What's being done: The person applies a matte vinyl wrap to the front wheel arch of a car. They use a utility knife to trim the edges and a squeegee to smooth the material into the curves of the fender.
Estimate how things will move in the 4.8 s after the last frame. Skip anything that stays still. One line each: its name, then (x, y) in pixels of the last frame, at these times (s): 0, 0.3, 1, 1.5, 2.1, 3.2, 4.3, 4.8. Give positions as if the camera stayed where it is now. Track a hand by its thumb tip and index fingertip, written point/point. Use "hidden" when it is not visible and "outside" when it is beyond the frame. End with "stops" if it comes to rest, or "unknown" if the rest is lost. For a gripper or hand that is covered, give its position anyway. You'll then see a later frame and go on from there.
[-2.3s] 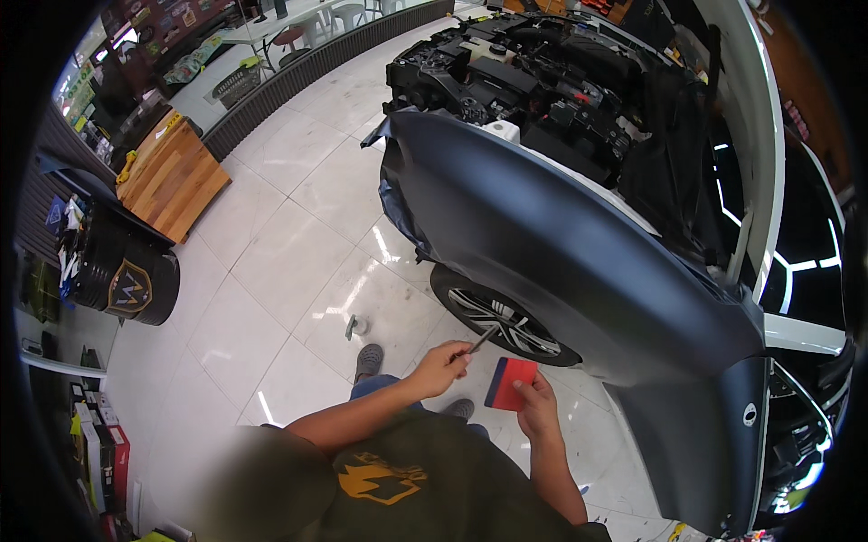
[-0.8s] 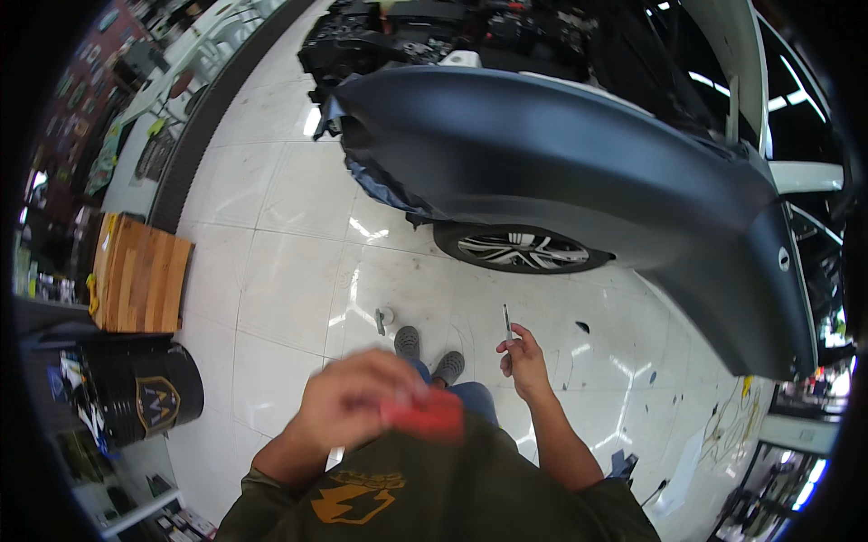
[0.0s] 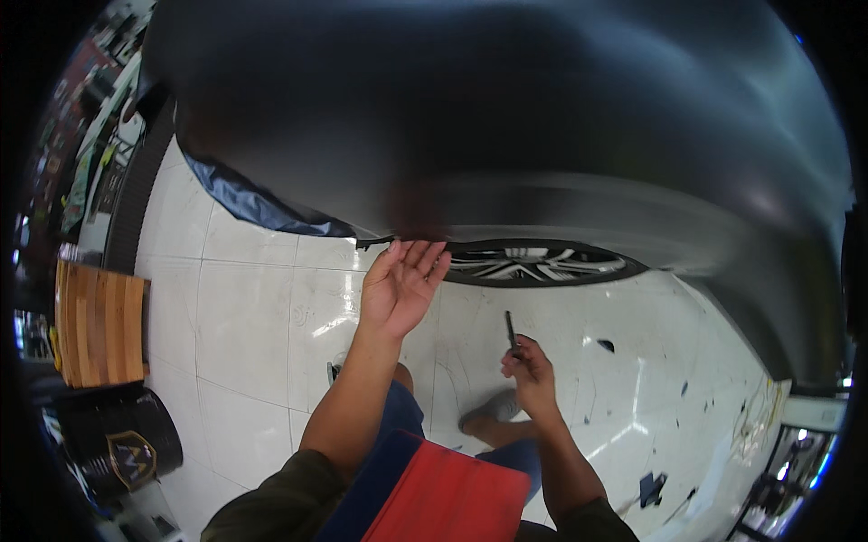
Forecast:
red squeegee with blue felt edge: (434, 493) (434, 493) (434, 493) (434, 493) (434, 493) (434, 493) (677, 291) (686, 276)
slim utility knife: (511, 333) (528, 308) (528, 305) (534, 318) (509, 323) hidden hidden hidden
matte dark grey vinyl wrap: (475, 142) (468, 152) (557, 149) (524, 190) (530, 234) (676, 246) (700, 265) (698, 268)
left hand: (398, 244)/(417, 239) (406, 233)/(426, 228) (428, 238)/(445, 236) (365, 241)/(384, 233) (383, 267)/(370, 246) (434, 394)/(435, 389) (661, 273)/(660, 264) (667, 277)/(660, 275)
right hand: (511, 362)/(514, 337) (524, 331)/(525, 314) (532, 324)/(530, 309) (550, 334)/(543, 319) (531, 334)/(520, 322) (591, 412)/(618, 377) (679, 294)/(679, 293) (686, 278)/(692, 279)

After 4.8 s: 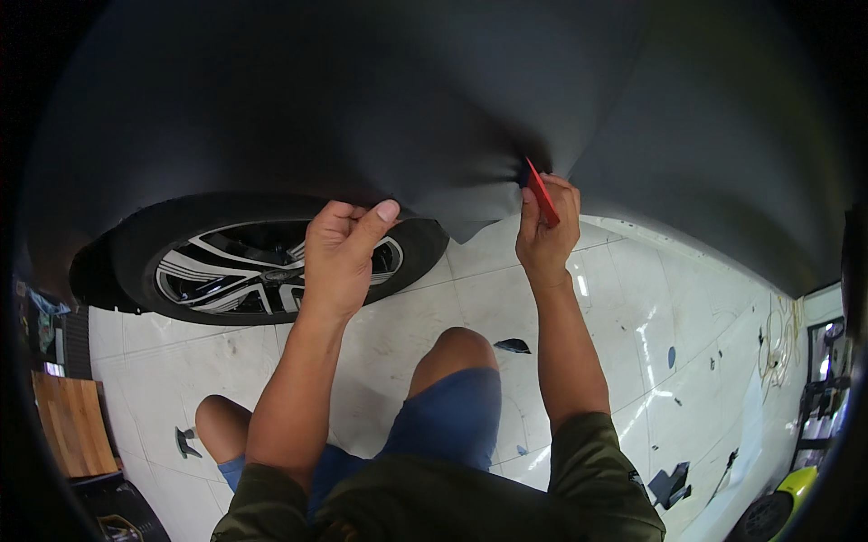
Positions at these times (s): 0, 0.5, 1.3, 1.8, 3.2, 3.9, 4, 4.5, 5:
red squeegee with blue felt edge: (540, 191) (579, 201) (565, 179) (572, 168) (560, 97) (547, 50) (474, 40) (389, 36) outside
matte dark grey vinyl wrap: (353, 122) (312, 114) (225, 141) (178, 156) (101, 164) (85, 167) (83, 172) (84, 171) (99, 148)
left hand: (387, 198)/(384, 203) (411, 167)/(412, 170) (417, 177)/(418, 193) (405, 171)/(412, 191) (303, 142)/(330, 164) (251, 130)/(292, 147) (243, 136)/(276, 149) (249, 130)/(300, 153) (276, 128)/(314, 130)
right hand: (524, 189)/(533, 184) (551, 194)/(558, 188) (534, 175)/(539, 172) (534, 156)/(536, 150) (499, 101)/(506, 88) (436, 59)/(434, 35) (403, 56)/(396, 31) (360, 53)/(318, 25) (308, 18)/outside

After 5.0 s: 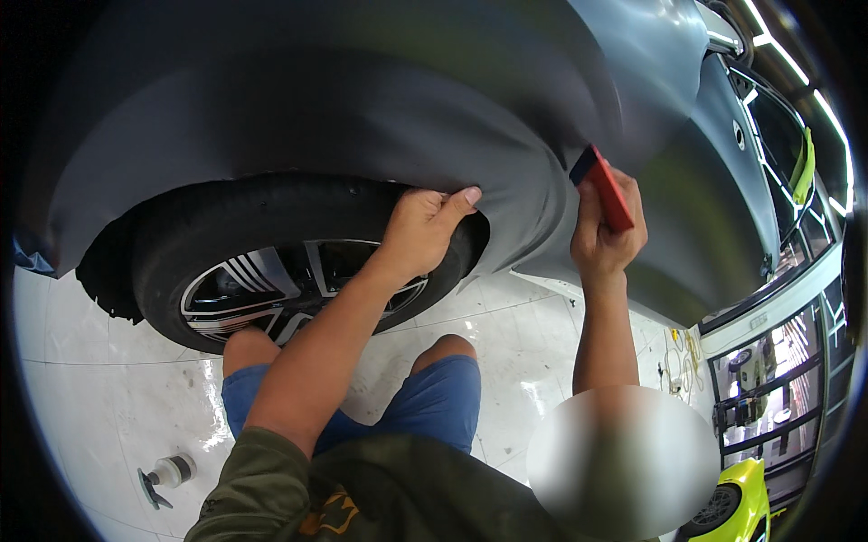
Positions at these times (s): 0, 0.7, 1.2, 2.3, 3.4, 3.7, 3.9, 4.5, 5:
red squeegee with blue felt edge: (604, 187) (586, 199) (590, 220) (564, 170) (305, 67) (98, 130) (57, 202) (130, 340) (558, 159)
matte dark grey vinyl wrap: (380, 108) (408, 118) (422, 126) (383, 119) (209, 102) (164, 117) (128, 126) (236, 69) (340, 105)
left hand: (475, 194)/(476, 201) (502, 202)/(502, 195) (489, 201)/(491, 197) (452, 188)/(459, 189) (394, 177)/(411, 174) (405, 176)/(419, 184) (409, 182)/(426, 193) (374, 177)/(392, 189) (416, 175)/(430, 163)
right hand: (576, 180)/(587, 172) (570, 205)/(577, 202) (564, 223)/(572, 216) (551, 176)/(567, 162) (346, 101)/(307, 38) (127, 143)/(110, 120) (78, 207)/(68, 193) (195, 332)/(164, 306) (552, 165)/(562, 153)

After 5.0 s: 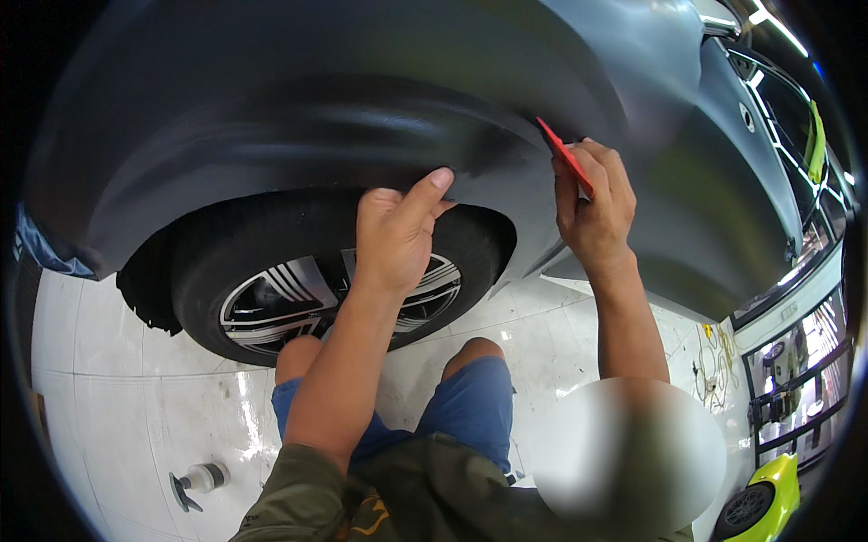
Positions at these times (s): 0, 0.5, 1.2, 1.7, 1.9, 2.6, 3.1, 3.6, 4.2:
red squeegee with blue felt edge: (566, 156) (551, 149) (596, 161) (584, 169) (592, 176) (585, 178) (583, 177) (618, 177) (633, 208)
matte dark grey vinyl wrap: (366, 122) (359, 133) (383, 131) (394, 139) (394, 141) (396, 139) (402, 143) (388, 131) (397, 132)
left hand: (439, 180)/(451, 169) (448, 180)/(458, 159) (502, 188)/(501, 173) (515, 196)/(515, 180) (526, 196)/(523, 188) (520, 189)/(519, 173) (517, 190)/(519, 177) (497, 199)/(502, 204) (520, 206)/(527, 199)
right hand: (562, 162)/(568, 150) (557, 164)/(558, 143) (578, 170)/(582, 158) (575, 178)/(578, 168) (582, 178)/(585, 169) (576, 176)/(581, 168) (576, 176)/(579, 169) (588, 182)/(599, 165) (611, 202)/(617, 196)

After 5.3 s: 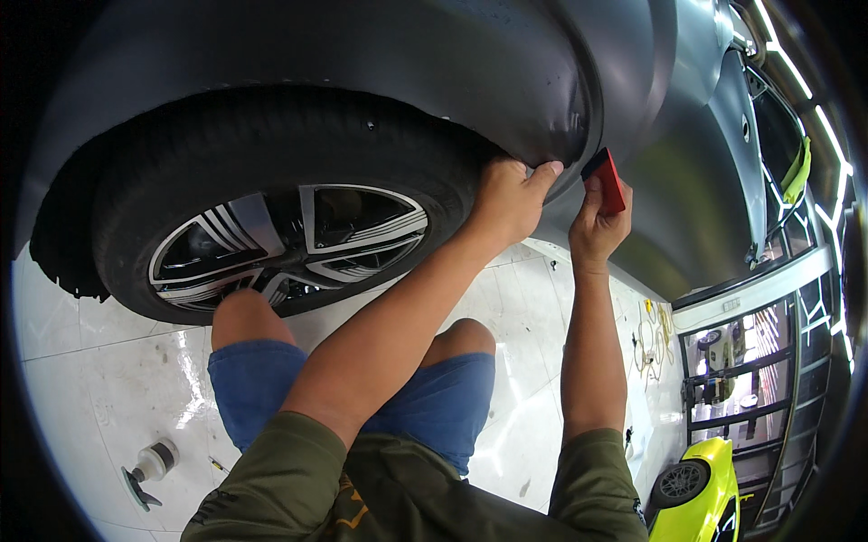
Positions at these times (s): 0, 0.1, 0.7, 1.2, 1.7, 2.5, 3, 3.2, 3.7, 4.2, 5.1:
red squeegee with blue felt edge: (605, 180) (601, 177) (598, 180) (594, 179) (601, 167) (605, 159) (610, 161) (614, 133) (510, 21) (612, 85) (610, 81)
matte dark grey vinyl wrap: (420, 54) (424, 55) (437, 71) (426, 70) (432, 64) (416, 57) (381, 30) (320, 15) (297, 24) (256, 25) (256, 29)
left hand: (557, 158)/(549, 175) (555, 159)/(548, 177) (553, 166)/(548, 166) (547, 166)/(546, 164) (546, 168)/(534, 191) (549, 165)/(526, 199) (491, 121)/(496, 125) (445, 95)/(461, 103) (452, 110)/(462, 115) (404, 85)/(416, 64) (417, 71)/(435, 56)
right hand: (594, 178)/(600, 169) (592, 177)/(596, 168) (588, 178)/(592, 169) (583, 174)/(595, 166) (589, 161)/(599, 155) (592, 160)/(599, 154) (598, 160)/(606, 154) (598, 127)/(612, 116) (542, 51)/outside (597, 79)/(607, 60) (598, 78)/(604, 59)

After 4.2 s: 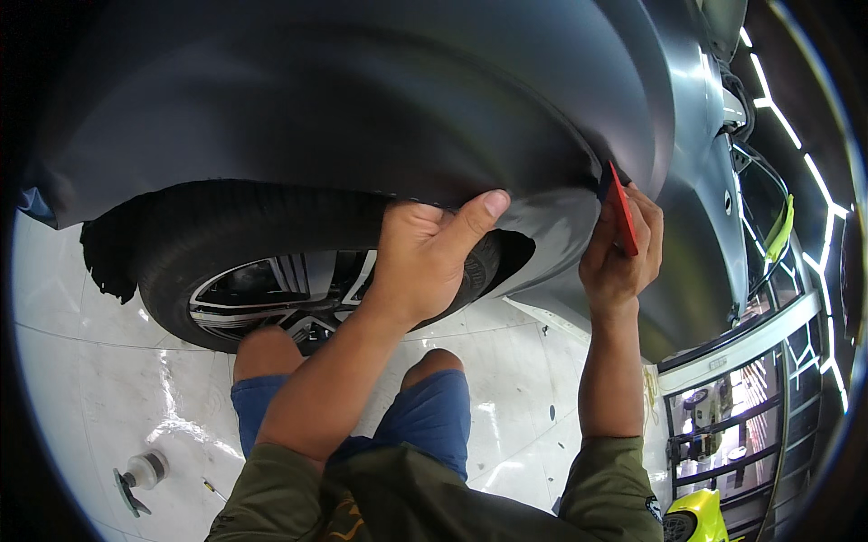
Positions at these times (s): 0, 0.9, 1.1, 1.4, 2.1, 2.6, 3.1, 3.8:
red squeegee with blue felt edge: (621, 207) (620, 204) (608, 181) (557, 211) (540, 125) (566, 110) (377, 90) (225, 79)
matte dark grey vinyl wrap: (387, 115) (383, 117) (371, 112) (342, 102) (297, 111) (239, 92) (204, 114) (160, 110)
left hand: (497, 204)/(503, 186) (508, 197)/(517, 184) (513, 203)/(519, 189) (484, 186)/(494, 167) (459, 195)/(469, 196) (322, 151)/(342, 132) (325, 149)/(356, 133) (201, 148)/(262, 155)
right hand: (611, 200)/(621, 191) (612, 199)/(619, 190) (597, 179)/(603, 165) (579, 190)/(576, 170) (538, 146)/(548, 95) (546, 118)/(555, 85) (423, 115)/(384, 41) (270, 98)/(193, 36)

